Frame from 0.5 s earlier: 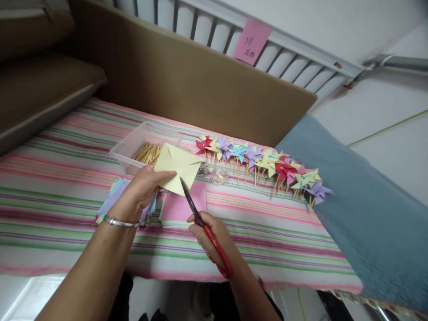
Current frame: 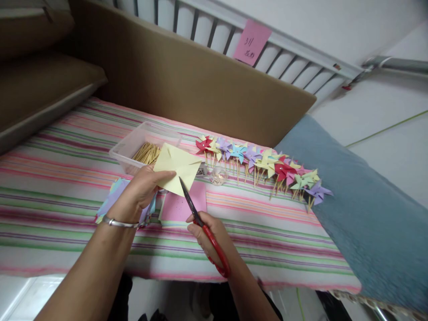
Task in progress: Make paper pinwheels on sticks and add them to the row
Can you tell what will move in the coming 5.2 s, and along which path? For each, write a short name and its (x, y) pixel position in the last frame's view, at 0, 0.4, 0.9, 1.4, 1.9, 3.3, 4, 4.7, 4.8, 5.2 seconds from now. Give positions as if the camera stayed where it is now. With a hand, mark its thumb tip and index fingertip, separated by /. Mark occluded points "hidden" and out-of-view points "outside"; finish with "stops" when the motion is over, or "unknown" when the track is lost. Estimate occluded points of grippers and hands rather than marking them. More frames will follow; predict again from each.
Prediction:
yellow pinwheel paper: (177, 168) (177, 168) (168, 164) (201, 206) (217, 196) (178, 175) stops
red-handled scissors: (201, 223) (201, 223) (207, 228) (239, 207) (241, 204) (208, 226) stops
left hand: (179, 173)/(177, 169) (178, 173)/(177, 167) (171, 169)/(171, 161) (201, 205)/(203, 205) (215, 194)/(215, 191) (182, 178)/(180, 170) stops
right hand: (188, 225)/(188, 225) (187, 225)/(188, 226) (204, 239)/(196, 228) (223, 212)/(226, 199) (227, 203)/(230, 196) (196, 230)/(194, 226) stops

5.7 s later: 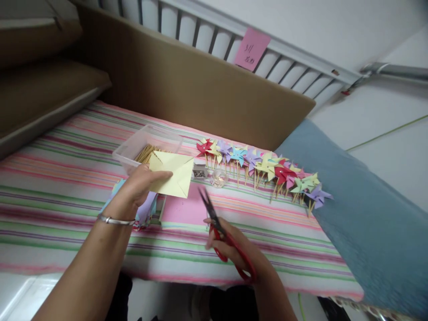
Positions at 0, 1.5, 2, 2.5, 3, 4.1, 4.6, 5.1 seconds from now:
yellow pinwheel paper: (171, 172) (178, 174) (179, 177) (180, 178) (180, 178) (171, 187) (199, 199) (228, 180)
red-handled scissors: (219, 229) (208, 224) (207, 229) (206, 227) (206, 228) (232, 241) (260, 232) (260, 232)
left hand: (176, 174)/(174, 164) (183, 179)/(182, 170) (184, 181)/(185, 172) (185, 183)/(185, 172) (185, 183)/(185, 173) (176, 194)/(172, 180) (205, 205)/(203, 192) unknown
right hand: (212, 240)/(204, 223) (201, 228)/(198, 219) (198, 234)/(197, 231) (198, 234)/(196, 231) (197, 234)/(196, 232) (235, 257)/(230, 247) (250, 210)/(238, 200) (237, 178)/(237, 177)

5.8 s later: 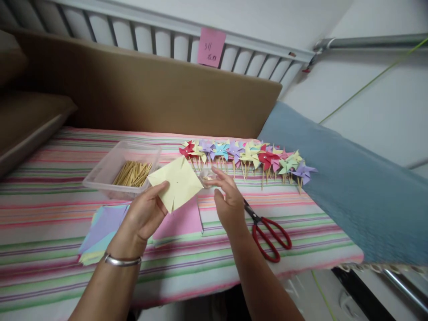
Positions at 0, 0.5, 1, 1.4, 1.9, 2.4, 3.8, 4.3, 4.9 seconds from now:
yellow pinwheel paper: (176, 183) (180, 180) (179, 183) (187, 186) (190, 187) (191, 188) (193, 200) (198, 198) (186, 193)
left hand: (172, 183)/(176, 170) (175, 183)/(181, 172) (180, 185)/(179, 175) (188, 187)/(185, 181) (190, 188)/(186, 180) (192, 189)/(191, 182) (196, 201)/(194, 196) (200, 200)/(198, 194) (188, 194)/(186, 192)
right hand: (214, 191)/(200, 186) (187, 206)/(178, 205) (184, 204)/(181, 206) (191, 196)/(190, 198) (194, 194)/(194, 196) (194, 192)/(195, 195) (196, 199)/(198, 179) (200, 196)/(202, 181) (198, 192)/(201, 176)

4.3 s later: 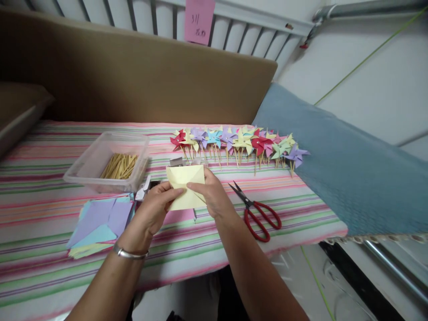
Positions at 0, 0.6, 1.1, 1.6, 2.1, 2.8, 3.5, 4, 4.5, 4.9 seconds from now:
yellow pinwheel paper: (186, 186) (173, 182) (152, 178) (164, 177) (171, 177) (174, 182) (186, 197) (187, 184) (173, 183) (154, 179)
left hand: (187, 188)/(186, 183) (175, 183)/(173, 181) (154, 179)/(147, 181) (165, 182)/(166, 179) (175, 184)/(172, 183) (178, 188)/(177, 183) (185, 203)/(183, 199) (188, 186)/(187, 183) (175, 183)/(174, 182) (156, 178)/(152, 180)
right hand: (187, 184)/(190, 170) (186, 180)/(189, 164) (174, 192)/(165, 189) (173, 191)/(170, 193) (177, 187)/(178, 190) (180, 188)/(180, 190) (187, 199)/(180, 172) (189, 181)/(194, 163) (185, 180)/(189, 164) (180, 189)/(169, 187)

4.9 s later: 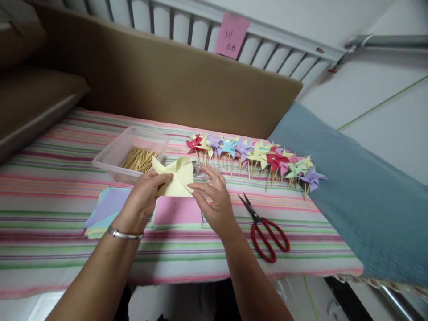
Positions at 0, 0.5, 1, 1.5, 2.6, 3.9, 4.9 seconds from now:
yellow pinwheel paper: (175, 177) (183, 180) (189, 184) (191, 186) (199, 196) (172, 178) (179, 181)
left hand: (177, 176)/(173, 178) (187, 182)/(184, 182) (194, 188)/(188, 189) (197, 188)/(192, 188) (198, 199)/(196, 190) (175, 177)/(171, 180) (182, 183)/(181, 181)
right hand: (198, 191)/(188, 187) (192, 192)/(189, 193) (196, 188)/(194, 190) (196, 188)/(196, 191) (203, 199)/(197, 179) (193, 193)/(187, 181) (190, 194)/(186, 193)

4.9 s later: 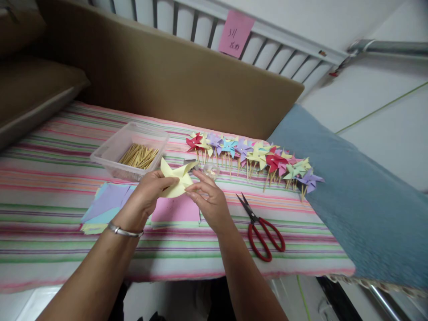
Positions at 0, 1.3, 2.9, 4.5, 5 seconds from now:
yellow pinwheel paper: (178, 178) (186, 185) (117, 147) (103, 144) (107, 145)
left hand: (182, 181)/(180, 178) (195, 188)/(193, 186) (124, 151)/(113, 154) (112, 148)/(107, 144) (117, 150)/(107, 149)
right hand: (189, 192)/(185, 191) (194, 188)/(193, 191) (192, 169)/(188, 171) (163, 184)/(164, 180) (183, 190)/(183, 191)

